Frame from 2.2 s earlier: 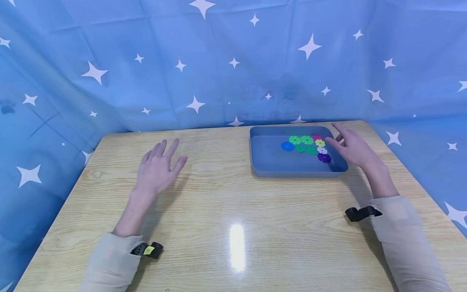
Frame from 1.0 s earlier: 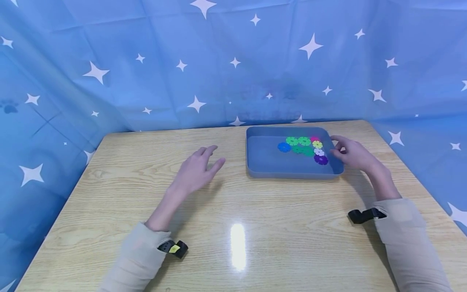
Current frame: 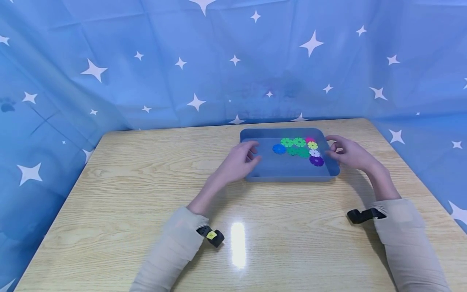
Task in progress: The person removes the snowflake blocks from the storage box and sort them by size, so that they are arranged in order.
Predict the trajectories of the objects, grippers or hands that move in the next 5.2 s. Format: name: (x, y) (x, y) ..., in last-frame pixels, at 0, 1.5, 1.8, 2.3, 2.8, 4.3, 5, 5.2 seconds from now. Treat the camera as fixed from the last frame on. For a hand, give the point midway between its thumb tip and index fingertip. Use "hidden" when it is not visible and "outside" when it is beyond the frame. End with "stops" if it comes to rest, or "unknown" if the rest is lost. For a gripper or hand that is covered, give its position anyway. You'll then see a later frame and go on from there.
blue snowflake block: (279, 149) (278, 150) (275, 149) (272, 146) (248, 137) (228, 151) stops
left hand: (267, 151) (283, 149) (280, 147) (277, 141) (253, 134) (230, 147) (236, 139) (244, 138)

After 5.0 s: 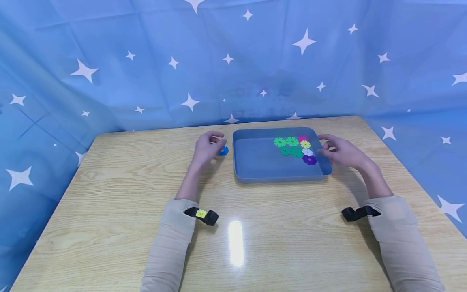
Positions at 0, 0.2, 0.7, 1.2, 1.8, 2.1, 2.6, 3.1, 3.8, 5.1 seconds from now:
light green snowflake block: (280, 142) (280, 142) (280, 142) (280, 142) (280, 142) (281, 143) (277, 148) (274, 149) (272, 147) (227, 137)
left hand: (231, 138) (239, 137) (260, 145) (275, 150) (283, 144) (286, 143) (283, 145) (283, 149) (279, 144) (232, 137)

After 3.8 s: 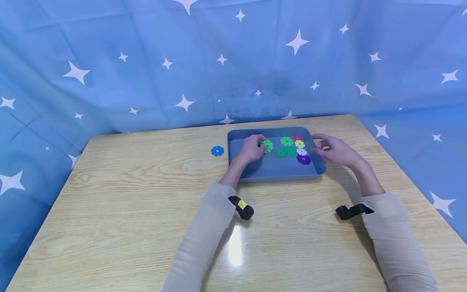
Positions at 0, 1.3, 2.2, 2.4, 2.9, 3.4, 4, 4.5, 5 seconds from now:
light green snowflake block: (266, 147) (222, 138) (203, 150) (204, 150) (207, 151) stops
left hand: (274, 144) (227, 137) (207, 148) (208, 148) (210, 150) (211, 147) (228, 141) (248, 147) (273, 152)

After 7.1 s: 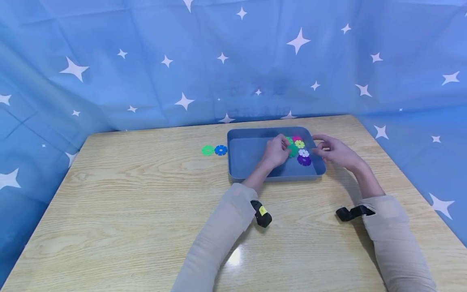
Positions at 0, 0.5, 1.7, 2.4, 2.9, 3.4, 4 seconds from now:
dark green snowflake block: (293, 150) (292, 150) (230, 137) (201, 143) (194, 149) stops
left hand: (296, 148) (294, 147) (234, 133) (206, 139) (198, 145) (197, 148) (197, 144)

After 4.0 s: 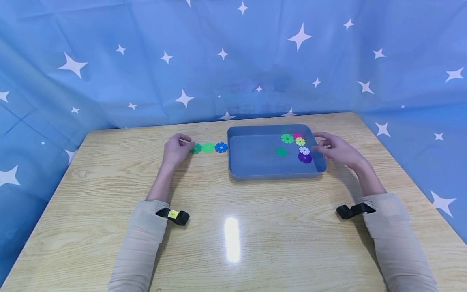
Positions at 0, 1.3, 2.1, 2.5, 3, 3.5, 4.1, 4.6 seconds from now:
purple snowflake block: (305, 157) (305, 157) (305, 157) (305, 157) (304, 160) (299, 159) (297, 153) (279, 145)
left hand: (198, 141) (256, 148) (297, 157) (310, 157) (311, 158) (306, 157) (303, 151) (285, 143)

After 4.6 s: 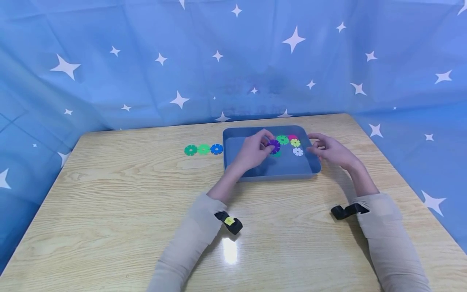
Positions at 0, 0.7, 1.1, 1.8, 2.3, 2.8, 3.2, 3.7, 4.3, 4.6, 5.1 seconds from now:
purple snowflake block: (274, 146) (226, 138) (201, 139) (176, 147) (178, 150) stops
left hand: (280, 144) (232, 135) (207, 136) (180, 143) (180, 148) (180, 149) (177, 146) (187, 142) (215, 142) (227, 142) (255, 147)

